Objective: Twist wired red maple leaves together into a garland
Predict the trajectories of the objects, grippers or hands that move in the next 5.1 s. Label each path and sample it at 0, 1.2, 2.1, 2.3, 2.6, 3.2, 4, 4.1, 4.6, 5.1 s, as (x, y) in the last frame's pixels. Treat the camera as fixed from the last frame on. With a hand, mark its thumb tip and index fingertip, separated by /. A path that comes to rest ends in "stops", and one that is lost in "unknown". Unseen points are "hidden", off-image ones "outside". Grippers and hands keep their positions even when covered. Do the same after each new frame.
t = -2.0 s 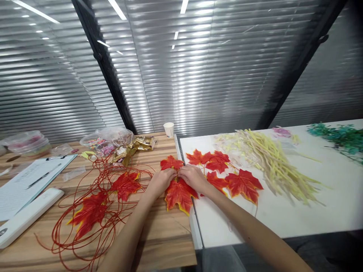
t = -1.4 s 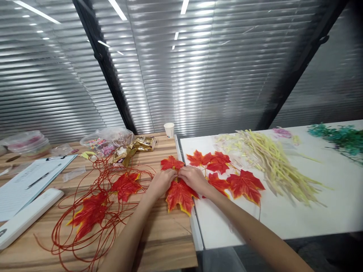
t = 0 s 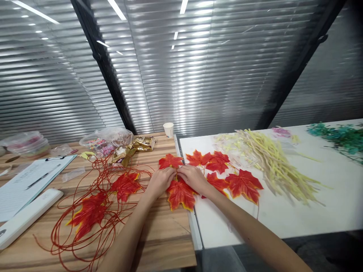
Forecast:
wired pair of red maple leaves: (179, 189) (179, 188) (182, 186) (182, 184) (183, 179) (190, 168) (197, 162) (196, 163) (191, 158) (189, 155)
left hand: (175, 174)/(175, 175) (173, 172)/(174, 172) (176, 174)/(179, 169) (176, 174)/(179, 168) (175, 172)/(176, 173) stops
right hand: (179, 173)/(179, 176) (178, 173)/(173, 171) (179, 170)/(177, 167) (180, 169)/(179, 165) (184, 163)/(183, 160) (194, 156)/(193, 153) (202, 153)/(201, 150) (202, 154)/(201, 150) (192, 160)/(187, 155) (183, 170)/(179, 170)

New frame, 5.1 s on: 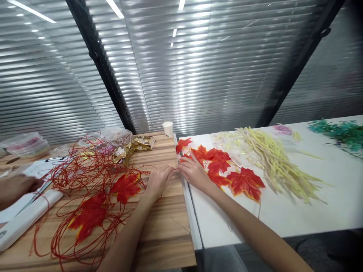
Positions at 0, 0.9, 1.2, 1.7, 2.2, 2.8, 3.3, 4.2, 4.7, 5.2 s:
wired pair of red maple leaves: (104, 202) (104, 202) (104, 202) (104, 202) (104, 202) (104, 202) (104, 202) (104, 205) (110, 196) (135, 180)
long tangled red cord: (97, 213) (97, 214) (98, 215) (99, 215) (100, 215) (101, 215) (104, 212) (109, 209) (122, 203) (127, 201)
left hand: (174, 172)/(173, 172) (172, 170)/(172, 171) (167, 167)/(168, 168) (165, 166)/(167, 165) (168, 168)/(170, 167) (168, 170)/(172, 170) (148, 158)/(148, 162) (128, 180)/(132, 180) (132, 166)/(131, 166) (135, 156)/(138, 153)
right hand: (182, 170)/(178, 170) (182, 168)/(181, 169) (184, 165)/(183, 167) (188, 162)/(185, 164) (182, 167)/(177, 164) (179, 170)/(177, 171) stops

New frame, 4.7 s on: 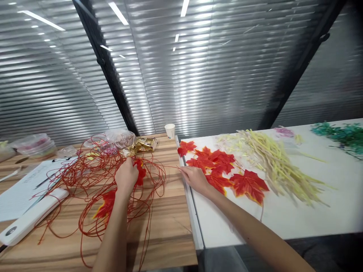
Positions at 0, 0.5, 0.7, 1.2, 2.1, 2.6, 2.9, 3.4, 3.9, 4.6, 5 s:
wired pair of red maple leaves: (115, 194) (139, 179) (143, 178) (138, 159) (142, 154) (122, 146) (132, 145) (142, 151) stops
long tangled red cord: (126, 202) (130, 200) (132, 198) (134, 200) (135, 199) (137, 195) (141, 196) (142, 196) stops
left hand: (136, 166)/(135, 166) (139, 157)/(142, 154) (143, 164)/(147, 161) (135, 154)/(132, 145) (140, 157)/(146, 151) (138, 153)/(122, 140) (152, 157)/(128, 138) (150, 163)/(138, 140) (157, 169)/(140, 143) (152, 159)/(141, 140) (154, 160)/(140, 142)

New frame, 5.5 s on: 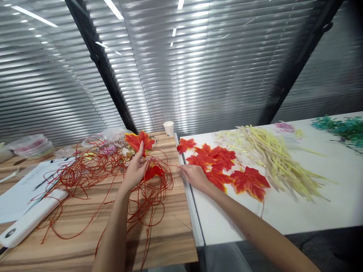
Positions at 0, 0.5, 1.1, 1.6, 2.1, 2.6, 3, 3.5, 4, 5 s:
wired pair of red maple leaves: (143, 151) (146, 154) (140, 152) (135, 158) (114, 150) (110, 150) (100, 150) (176, 165) (173, 168) (165, 171)
long tangled red cord: (143, 197) (142, 198) (141, 198) (140, 199) (140, 197) (140, 197) (140, 196) (128, 198) stops
left hand: (153, 160)/(142, 143) (151, 170)/(144, 144) (145, 165)/(145, 153) (145, 168)/(142, 156) (138, 157)/(124, 143) (132, 152)/(123, 141) (133, 153)/(123, 147) (173, 167)/(163, 157) (172, 164)/(170, 166) (171, 162)/(172, 165)

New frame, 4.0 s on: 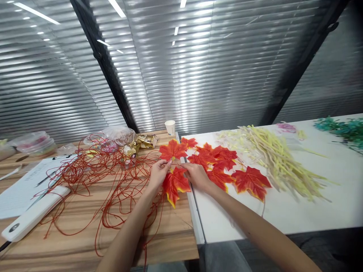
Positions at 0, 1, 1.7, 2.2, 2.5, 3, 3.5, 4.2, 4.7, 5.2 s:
wired pair of red maple leaves: (175, 166) (166, 169) (166, 172) (166, 172) (166, 173) (168, 173) (171, 171) stops
right hand: (187, 171)/(180, 168) (183, 169)/(178, 169) (182, 169)/(178, 170) (181, 169)/(179, 171) (181, 170)/(178, 171) (180, 172)/(179, 174) stops

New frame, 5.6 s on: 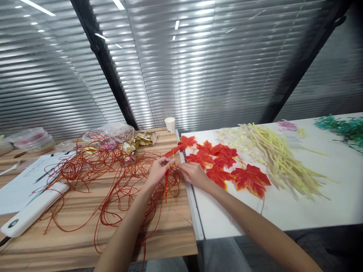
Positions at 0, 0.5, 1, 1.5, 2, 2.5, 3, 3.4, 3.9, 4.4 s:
wired pair of red maple leaves: (169, 168) (174, 172) (172, 172) (174, 176) (176, 179) (170, 170) (176, 164) (173, 173) (179, 176) (171, 174)

